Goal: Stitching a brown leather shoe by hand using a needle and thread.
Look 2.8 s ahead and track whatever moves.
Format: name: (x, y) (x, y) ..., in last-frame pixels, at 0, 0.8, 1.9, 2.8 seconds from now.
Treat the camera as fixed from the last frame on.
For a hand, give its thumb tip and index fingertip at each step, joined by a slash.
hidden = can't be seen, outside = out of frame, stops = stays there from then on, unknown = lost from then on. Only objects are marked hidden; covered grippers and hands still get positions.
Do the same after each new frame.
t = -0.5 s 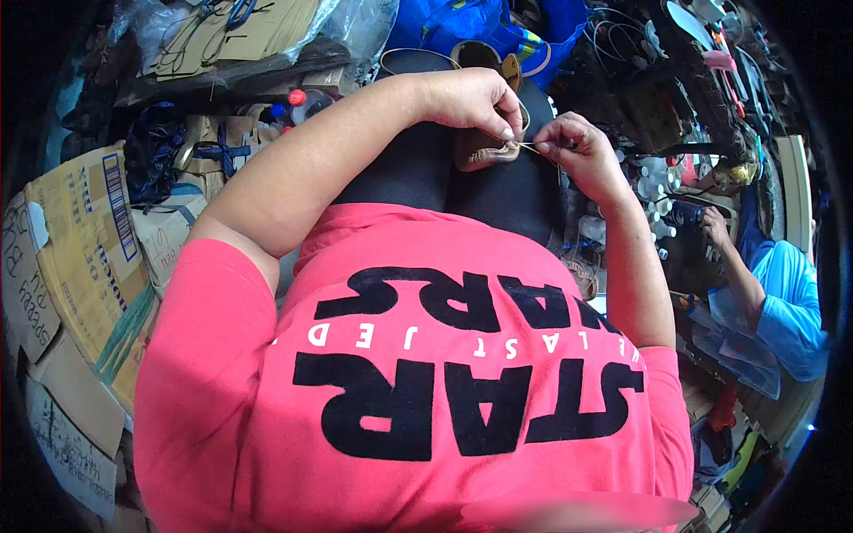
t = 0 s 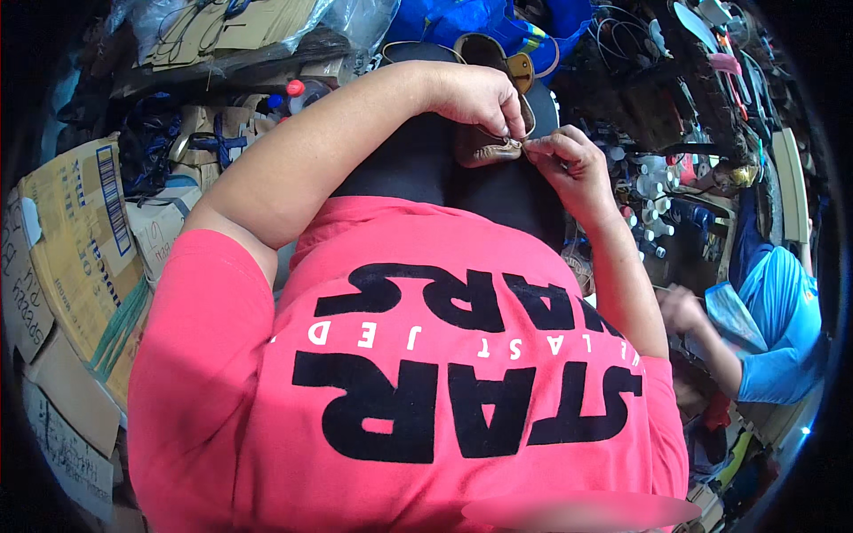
tan stitching thread: (521, 143) (509, 144) (507, 129) (529, 145)
left hand: (500, 138)/(517, 140) (494, 135)/(506, 131) (410, 14)/(389, 52) (526, 134)/(527, 112)
right hand: (534, 158)/(530, 147) (525, 151)/(518, 144) (617, 115)/(610, 146) (536, 160)/(551, 167)

